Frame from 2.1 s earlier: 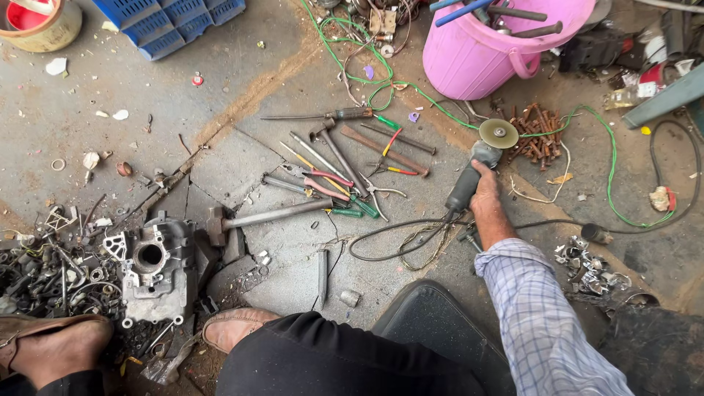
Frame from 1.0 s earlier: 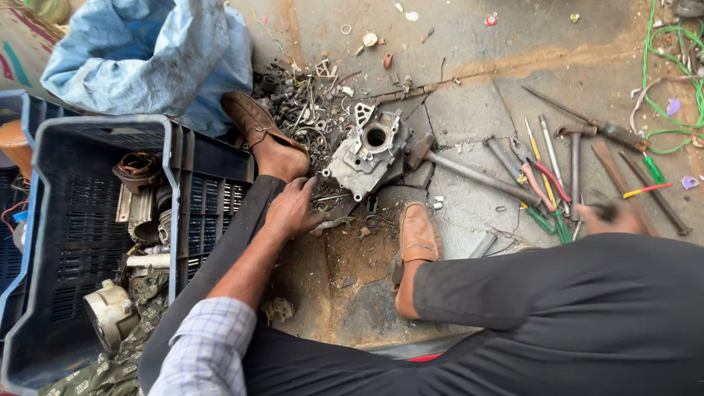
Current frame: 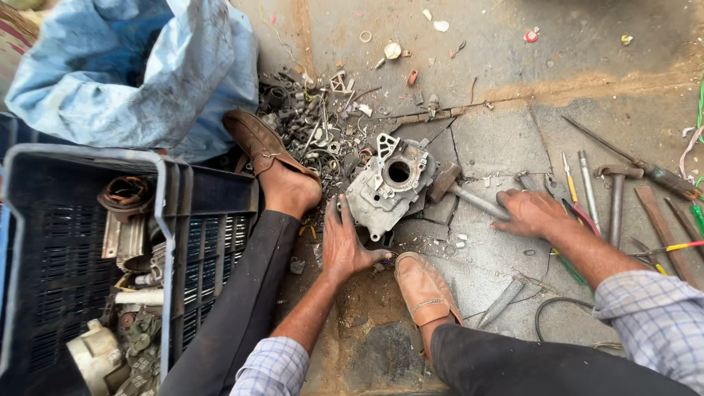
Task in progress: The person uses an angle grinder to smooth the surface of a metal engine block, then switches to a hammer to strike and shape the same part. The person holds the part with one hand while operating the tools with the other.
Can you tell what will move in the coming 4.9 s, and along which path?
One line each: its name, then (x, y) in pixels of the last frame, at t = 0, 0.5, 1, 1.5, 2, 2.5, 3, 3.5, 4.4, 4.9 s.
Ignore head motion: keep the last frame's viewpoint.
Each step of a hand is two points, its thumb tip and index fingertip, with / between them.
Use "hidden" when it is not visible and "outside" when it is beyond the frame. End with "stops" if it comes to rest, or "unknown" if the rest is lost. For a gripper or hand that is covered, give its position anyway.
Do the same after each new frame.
grey cast metal engine casing: (389, 185) (386, 186) (383, 175) (405, 165) (384, 184) (379, 143) (366, 139) (365, 146) (374, 151) (346, 195)
small sledgehammer with metal handle: (473, 199) (475, 205) (476, 209) (481, 213) (477, 213) stops
left hand: (390, 254)/(338, 191) (382, 233)/(337, 182) (376, 213)/(332, 151) (394, 153)/(357, 74) (393, 141)/(362, 87) (377, 148)/(361, 136) (359, 141)/(346, 113) (352, 150)/(341, 132) (365, 117)/(324, 102) (345, 158)/(310, 135)
right hand: (497, 225)/(507, 209) (499, 234)/(509, 218) (502, 238)/(509, 221) (501, 241)/(509, 231) (502, 241)/(512, 232) (501, 235)/(510, 227) (496, 240)/(506, 228) (497, 242)/(506, 225) (497, 241)/(506, 225) (492, 237)/(503, 221)

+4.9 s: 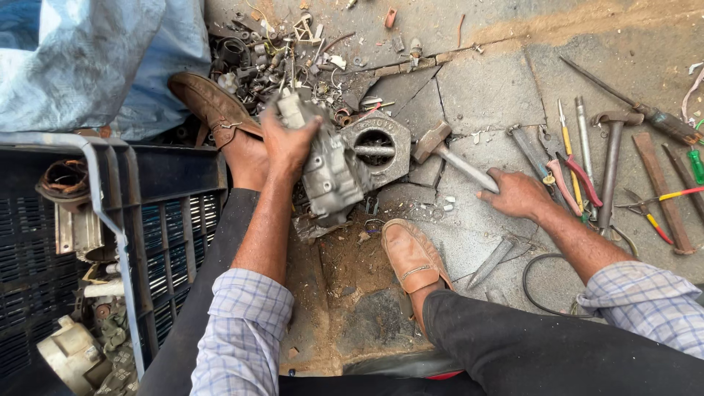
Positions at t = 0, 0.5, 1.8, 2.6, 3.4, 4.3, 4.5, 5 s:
grey cast metal engine casing: (322, 163) (331, 169) (332, 161) (328, 161) (325, 160) (323, 165) (321, 173) (335, 170)
small sledgehammer with metal handle: (464, 166) (463, 178) (512, 237) (423, 187) (541, 193) (421, 192) (453, 196) (489, 216)
left hand: (316, 121)/(273, 96) (309, 133)/(260, 122) (308, 119)/(276, 117) (295, 115)/(261, 117) (293, 119)/(256, 118) (298, 124)/(255, 113) (297, 138)/(268, 117) (299, 155)/(275, 129)
right hand: (481, 197)/(492, 178) (464, 196)/(467, 198) (435, 226)/(443, 218) (437, 209)/(442, 217) (450, 216)/(453, 215) (432, 207)/(440, 221) (456, 214)/(459, 231) (477, 225)/(484, 242)

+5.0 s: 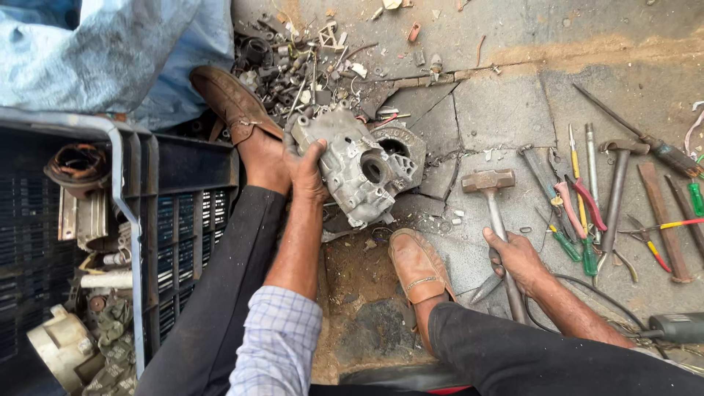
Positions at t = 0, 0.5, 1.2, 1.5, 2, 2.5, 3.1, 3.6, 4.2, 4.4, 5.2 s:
grey cast metal engine casing: (354, 163) (352, 162) (347, 161) (350, 161) (349, 160) (354, 159) (384, 147) (384, 143) (378, 149) (381, 134) (375, 148)
small sledgehammer with metal handle: (497, 222) (498, 225) (498, 224) (499, 223) (500, 222) (500, 222) (496, 220) (495, 207) (559, 215) (487, 197) (495, 197)
left hand: (321, 145)/(298, 117) (326, 142)/(304, 117) (322, 140)/(305, 118) (322, 138)/(305, 117) (319, 134)/(303, 117) (325, 134)/(307, 118) (365, 98)/(323, 85) (363, 87)/(316, 76) (359, 90)/(316, 82) (361, 86)/(317, 79) (352, 93)/(312, 76)
right hand: (486, 230)/(490, 248) (487, 232)/(488, 247) (485, 233)/(488, 249) (487, 235)/(488, 248) (489, 236)/(490, 249) (498, 226)/(485, 235) (486, 237)/(499, 241) (498, 225)/(491, 221) (516, 229)/(510, 232) (475, 219)/(480, 224) (495, 220)/(482, 208)

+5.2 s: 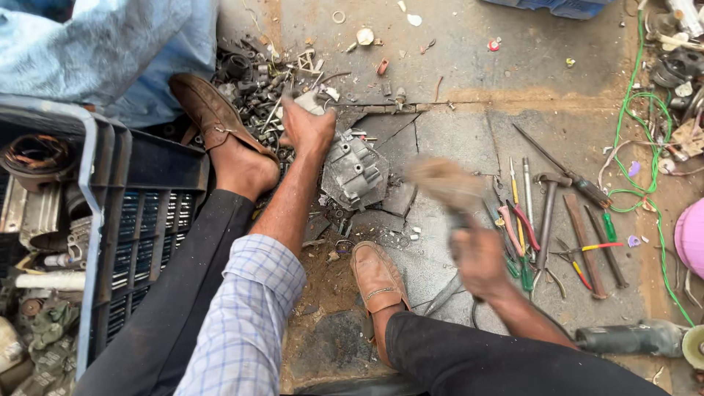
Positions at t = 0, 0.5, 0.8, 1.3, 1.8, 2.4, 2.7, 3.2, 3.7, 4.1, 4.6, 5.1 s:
grey cast metal engine casing: (350, 163) (351, 164) (353, 152) (352, 150) (342, 149) (342, 170) (346, 165) (348, 165) (339, 166) (330, 170) stops
small sledgehammer with metal handle: (458, 211) (442, 212) (443, 216) (473, 230) (472, 208) (435, 230) (433, 221) (472, 233) (493, 236) (419, 224) (406, 207) (414, 206)
left hand: (331, 111)/(293, 92) (333, 112)/(287, 88) (336, 100)/(291, 75) (338, 98)/(301, 73) (337, 100)/(300, 81) (338, 110)/(300, 93) (339, 120)/(314, 101) (334, 117)/(303, 102) (320, 120)/(289, 107) (306, 123)/(274, 115) (296, 126)/(262, 124) (296, 126)/(274, 116)
right hand: (458, 231)/(446, 221) (447, 230)/(441, 234) (422, 222)/(432, 220) (432, 223)/(439, 229) (470, 219)/(463, 241) (434, 242)/(438, 258) (437, 236)/(441, 249) (467, 248)/(453, 246) (479, 249)/(463, 249) (421, 230)/(424, 235) (411, 222)/(417, 228) (420, 222)/(423, 236)

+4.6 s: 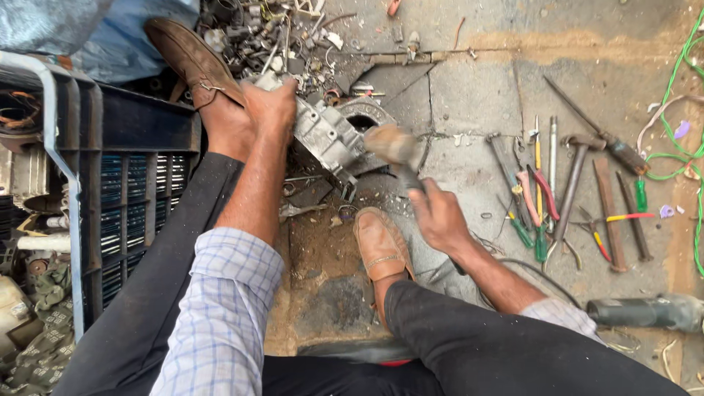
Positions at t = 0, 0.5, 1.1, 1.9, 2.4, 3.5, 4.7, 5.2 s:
grey cast metal engine casing: (324, 134) (326, 139) (333, 146) (347, 130) (342, 135) (353, 126) (344, 125) (357, 127)
small sledgehammer with metal handle: (409, 178) (405, 171) (447, 185) (451, 193) (391, 221) (388, 211) (510, 213) (510, 213)
left hand: (291, 88)/(256, 85) (291, 88)/(268, 76) (312, 93)/(291, 65) (355, 113)/(319, 89) (334, 146)/(322, 137) (332, 138)/(334, 127) (308, 143)/(296, 115) (341, 129)/(330, 106)
right hand: (414, 195)/(421, 201) (423, 195)/(426, 210) (450, 205)/(449, 222) (452, 214)/(455, 233) (416, 204)/(427, 215) (434, 207)/(433, 190) (392, 163)/(384, 152) (382, 158)/(372, 153)

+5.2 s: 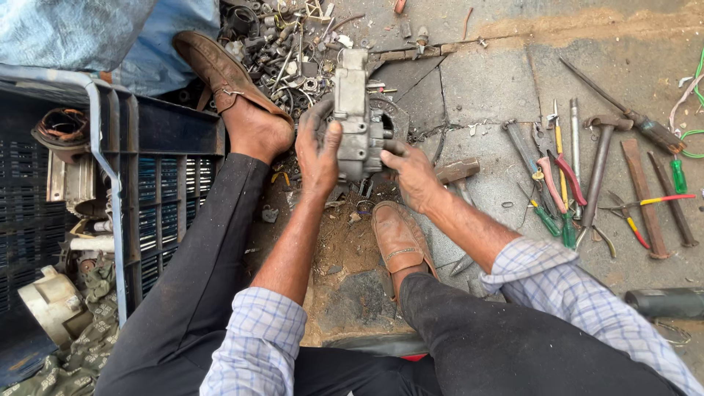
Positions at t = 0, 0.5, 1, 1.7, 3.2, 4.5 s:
thick grey steel chisel: (521, 147) (521, 147) (521, 147) (516, 147) (424, 162) (444, 157)
left hand: (337, 122)/(329, 100) (359, 117)/(335, 87) (309, 127)/(301, 100) (329, 147)/(326, 127) (339, 149)/(339, 136) (335, 150)/(333, 133)
right hand: (385, 149)/(376, 144) (381, 141)/(377, 141) (475, 209)/(497, 206) (516, 160)/(529, 145) (409, 158)/(417, 145) (434, 162)/(452, 150)

